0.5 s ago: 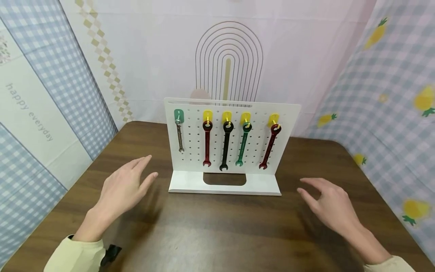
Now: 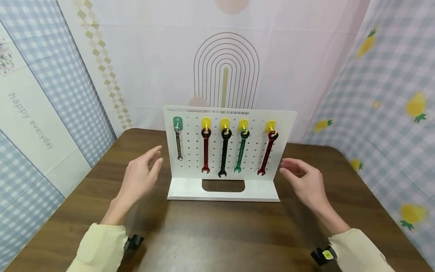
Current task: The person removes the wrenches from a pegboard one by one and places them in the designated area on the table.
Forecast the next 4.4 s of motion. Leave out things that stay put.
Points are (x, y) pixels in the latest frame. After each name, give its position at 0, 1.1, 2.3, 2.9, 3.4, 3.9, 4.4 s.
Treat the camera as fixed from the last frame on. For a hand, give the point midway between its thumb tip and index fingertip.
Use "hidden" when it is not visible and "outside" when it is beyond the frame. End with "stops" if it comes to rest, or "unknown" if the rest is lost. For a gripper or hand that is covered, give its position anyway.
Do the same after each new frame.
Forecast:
large red combination wrench: (267, 153) (268, 154) (269, 161) (273, 162) (282, 163) (286, 173) (291, 178)
left hand: (162, 152) (170, 148) stops
right hand: (282, 165) (270, 152) (269, 154) (273, 154) (281, 155) (285, 162) (290, 168)

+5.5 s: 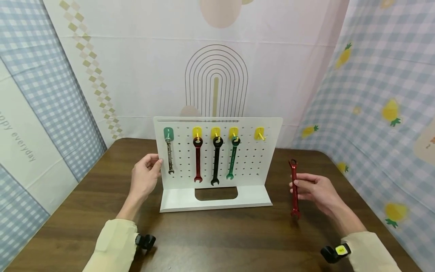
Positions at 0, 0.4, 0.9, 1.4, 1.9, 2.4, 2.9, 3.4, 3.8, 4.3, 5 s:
large red combination wrench: (294, 189) (299, 190) (304, 193) (309, 194) (311, 195) (313, 197) (316, 197) (322, 199) (325, 201) (327, 201) (331, 202)
right hand: (293, 178) (298, 180) (302, 182) (306, 184) (310, 185) (312, 186) (314, 187) (320, 190) (322, 191) (323, 191) (327, 193)

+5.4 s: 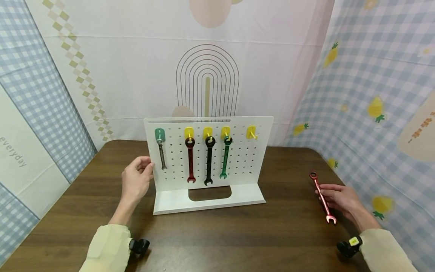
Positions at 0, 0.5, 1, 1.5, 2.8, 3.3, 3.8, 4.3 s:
right hand: (318, 189) (318, 190) (318, 191) (319, 191) (321, 184) (306, 173) (290, 171) (280, 170)

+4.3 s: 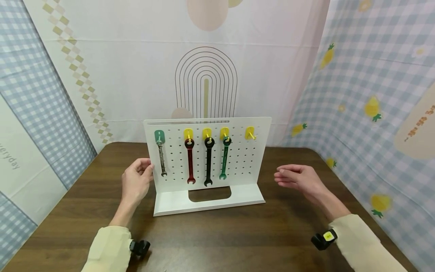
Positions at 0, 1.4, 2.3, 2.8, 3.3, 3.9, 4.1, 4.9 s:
right hand: (279, 170) (259, 167) (247, 163) (243, 163) (238, 162) (233, 160) (231, 159) (225, 162)

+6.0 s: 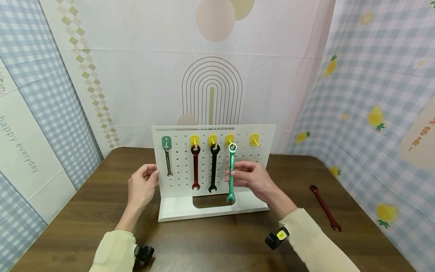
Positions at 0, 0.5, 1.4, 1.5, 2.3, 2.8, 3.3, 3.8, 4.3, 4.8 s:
green combination wrench: (232, 174) (233, 174) (237, 171) (238, 172) (249, 182) (254, 187) (263, 192) (271, 195) (278, 196) (280, 196)
right hand: (230, 171) (232, 171) (236, 167) (238, 167) (247, 176) (253, 180) (262, 184) (269, 187) (276, 187) (279, 188)

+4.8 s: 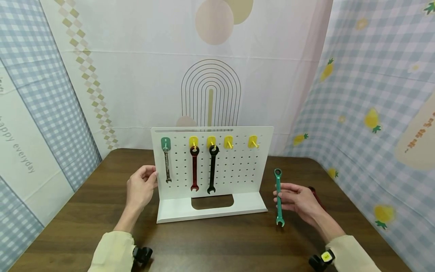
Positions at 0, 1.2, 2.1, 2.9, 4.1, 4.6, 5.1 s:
green combination wrench: (279, 197) (286, 199) (294, 200) (301, 201) (310, 207) stops
right hand: (277, 189) (284, 189) (291, 191) (299, 191) (307, 201) (310, 201) (312, 200)

